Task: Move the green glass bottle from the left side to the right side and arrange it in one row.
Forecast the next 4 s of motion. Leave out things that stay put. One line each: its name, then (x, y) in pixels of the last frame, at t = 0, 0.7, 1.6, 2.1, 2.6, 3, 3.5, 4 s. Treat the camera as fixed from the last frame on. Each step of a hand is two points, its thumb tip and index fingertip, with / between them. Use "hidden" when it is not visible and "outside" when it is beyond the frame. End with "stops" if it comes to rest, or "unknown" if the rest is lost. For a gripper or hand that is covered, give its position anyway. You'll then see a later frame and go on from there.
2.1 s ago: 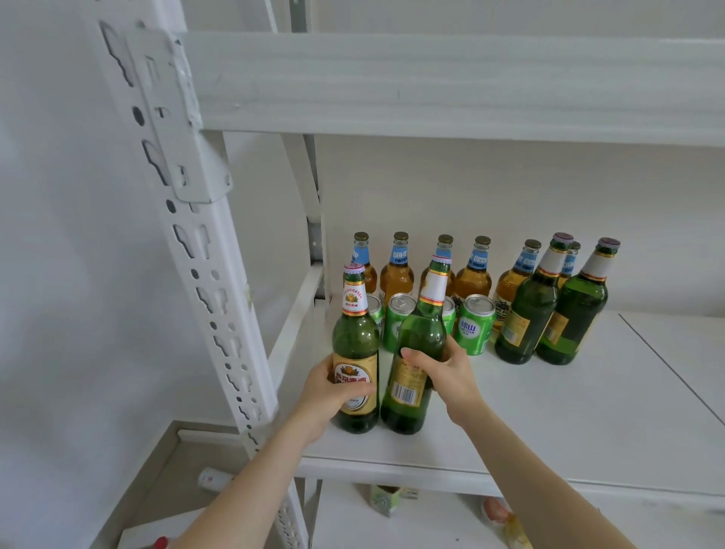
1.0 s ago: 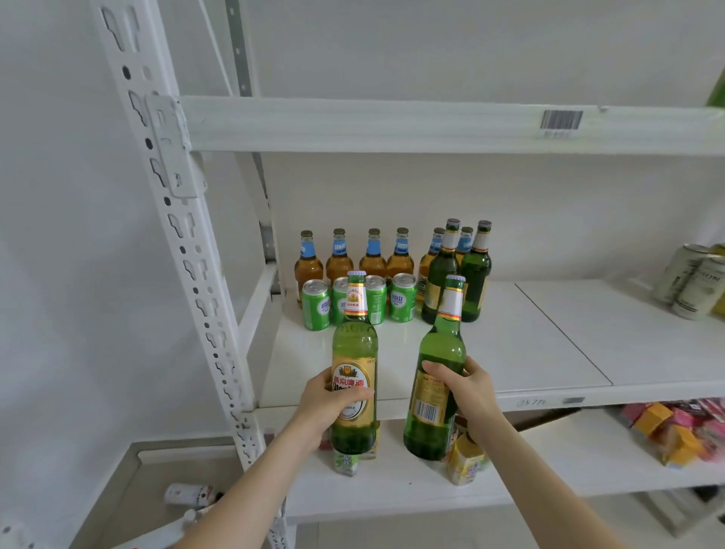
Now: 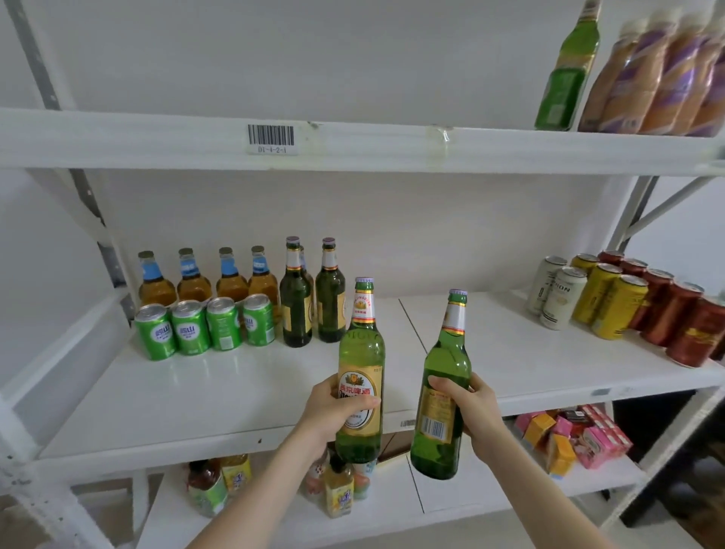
green glass beer bottle: (360, 379) (523, 348) (513, 295) (497, 294) (500, 297) (500, 297) (496, 298) (539, 301)
green glass beer bottle: (444, 391) (585, 355) (545, 293) (523, 282) (518, 279) (516, 276) (513, 270) (513, 270)
left hand: (380, 399)/(368, 384) (534, 363)/(513, 354) (520, 312)/(504, 304) (504, 315)/(489, 301) (507, 322)/(490, 304) (508, 323)/(491, 304) (496, 339)/(480, 322) (528, 345)/(515, 325)
right hand: (429, 383)/(439, 376) (573, 349)/(575, 344) (537, 293)/(538, 285) (516, 285)/(520, 277) (510, 285)/(516, 274) (509, 281)/(513, 272) (523, 305)/(525, 299) (536, 316)/(535, 302)

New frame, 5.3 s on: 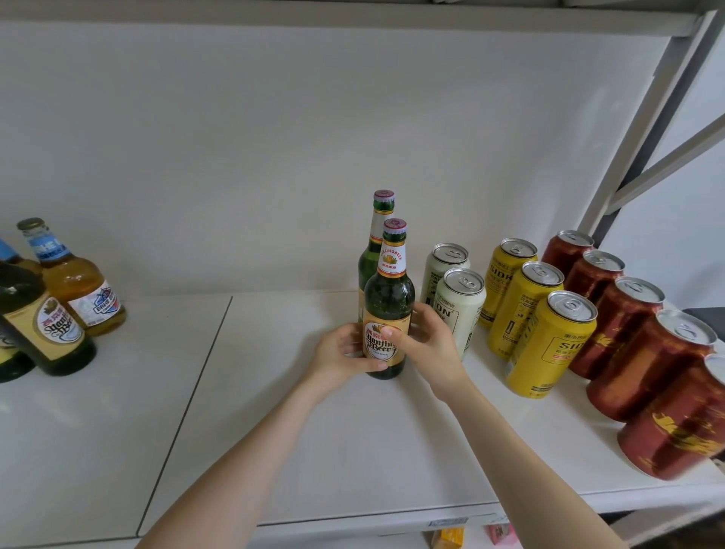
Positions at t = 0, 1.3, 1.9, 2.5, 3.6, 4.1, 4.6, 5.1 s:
green glass beer bottle: (8, 353) (8, 353) (8, 353) (8, 353) (8, 353) (4, 306) outside outside
green glass beer bottle: (36, 315) (36, 315) (36, 315) (36, 315) (36, 315) (34, 304) (9, 320) outside
left hand: (384, 368)/(374, 332) (278, 407)/(272, 376) (162, 542)/(167, 466) outside outside (11, 358)/(9, 319) outside outside
right hand: (382, 328)/(396, 305) (375, 415)/(405, 367) (263, 540)/(307, 462) outside/(70, 519) (25, 355)/(85, 321) (4, 314)/(58, 289) outside/(27, 304) outside

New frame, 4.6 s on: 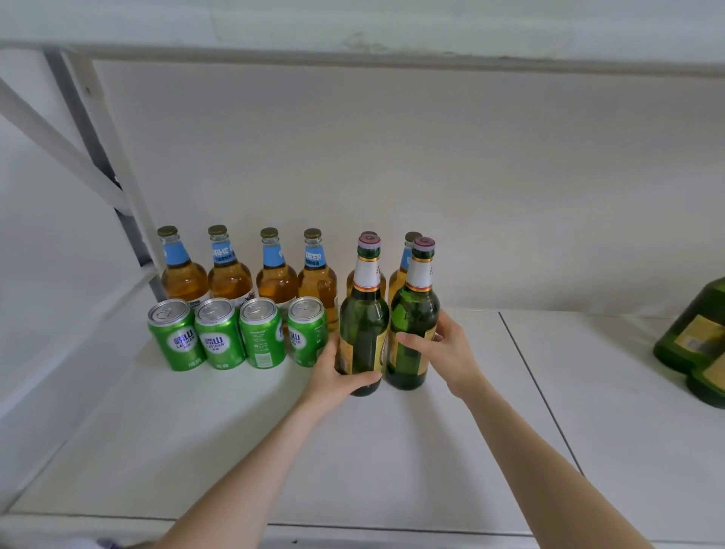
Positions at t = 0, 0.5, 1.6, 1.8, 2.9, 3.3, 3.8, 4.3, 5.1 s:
green glass beer bottle: (364, 323) (344, 357) (292, 478) (354, 526) outside outside outside outside outside
green glass beer bottle: (412, 321) (423, 353) (455, 496) (523, 539) outside outside outside outside outside
left hand: (385, 376)/(359, 330) (367, 416)/(351, 374) outside/(329, 474) outside/(380, 507) outside outside outside outside outside
right hand: (398, 333)/(409, 308) (409, 355)/(418, 339) (445, 464)/(446, 459) (509, 498)/(503, 489) outside outside outside outside outside

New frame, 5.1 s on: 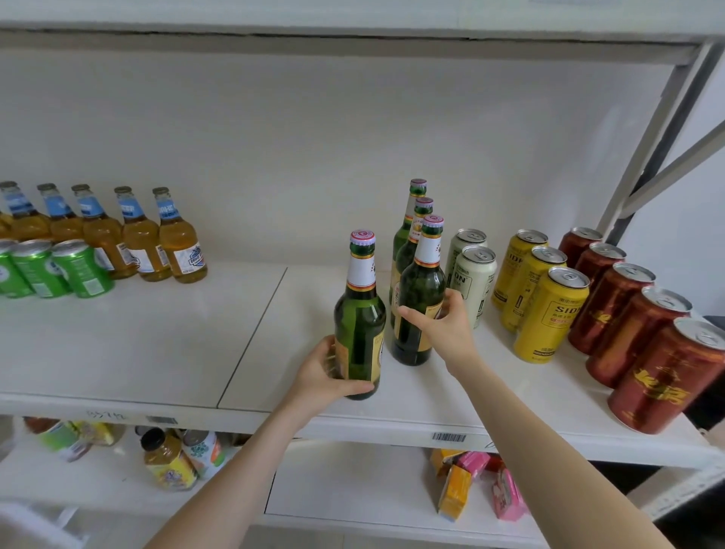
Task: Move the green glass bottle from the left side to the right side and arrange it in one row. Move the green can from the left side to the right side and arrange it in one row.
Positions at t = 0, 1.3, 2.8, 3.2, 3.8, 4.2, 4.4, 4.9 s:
green glass beer bottle: (359, 324) (424, 328) (425, 337) stops
left hand: (374, 386)/(354, 343) (424, 395)/(407, 357) (310, 428)/(303, 380) (219, 432)/(220, 379) (78, 406)/(87, 351) (41, 357)/(49, 312) (5, 341)/(16, 299) outside
right hand: (401, 307)/(433, 287) (423, 345)/(434, 320) (385, 423)/(426, 377) (282, 427)/(326, 372) (126, 408)/(177, 355) (98, 369)/(146, 330) (62, 344)/(110, 308) (26, 300)/(74, 271)

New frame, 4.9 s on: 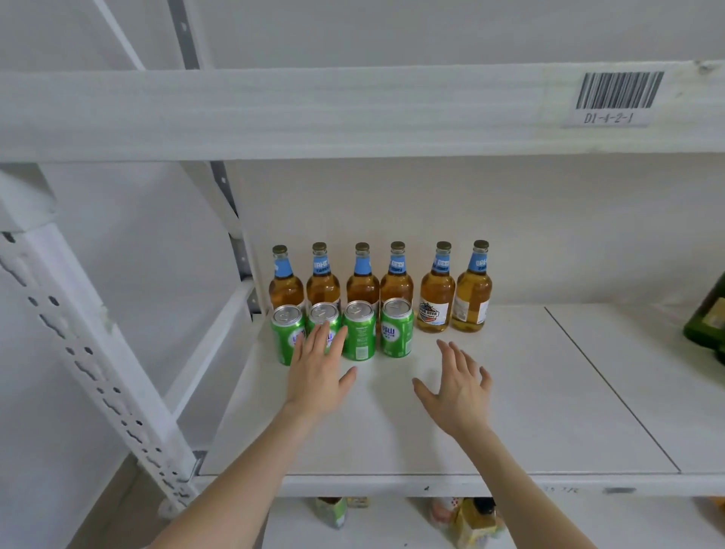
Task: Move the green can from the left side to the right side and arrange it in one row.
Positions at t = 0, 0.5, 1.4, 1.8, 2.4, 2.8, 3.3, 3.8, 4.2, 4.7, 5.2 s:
green drink can: (359, 331) (359, 331) (368, 333) (354, 369) (381, 430) (480, 462) (616, 460) (680, 390) (717, 367) (678, 336) (660, 331)
green drink can: (395, 328) (396, 329) (414, 343) (414, 365) (467, 429) (579, 466) outside outside outside outside (689, 316)
left hand: (354, 366)/(341, 327) (367, 336)/(349, 296) (380, 342)/(370, 305) (366, 382)/(359, 334) (395, 447)/(388, 391) (503, 480)/(477, 415) (644, 478)/(604, 413) (702, 403)/(664, 357) outside/(698, 340) (690, 345)/(662, 317) (665, 341)/(646, 310)
right hand: (415, 371)/(443, 336) (392, 342)/(410, 316) (402, 346)/(419, 320) (401, 367)/(419, 342) (449, 427)/(468, 397) (556, 465)/(567, 426) (713, 474)/(718, 440) outside outside (698, 331)/(702, 314) (661, 318)/(671, 303)

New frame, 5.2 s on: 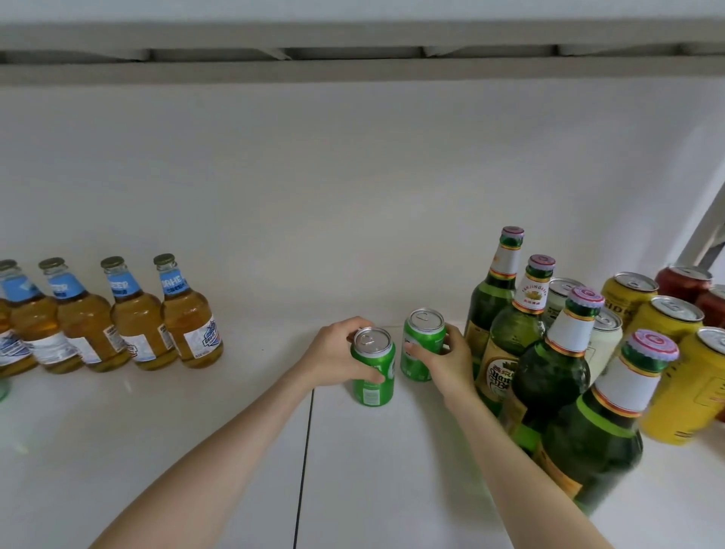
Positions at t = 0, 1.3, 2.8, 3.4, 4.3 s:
green drink can: (373, 367) (400, 400) (431, 374) stops
left hand: (380, 380)/(376, 338) (391, 447)/(383, 406) (417, 417)/(410, 380) (313, 457)/(302, 430) outside/(128, 529)
right hand: (405, 346)/(429, 325) (398, 414)/(417, 384) (428, 380)/(444, 360) (404, 452)/(440, 412) outside/(282, 518)

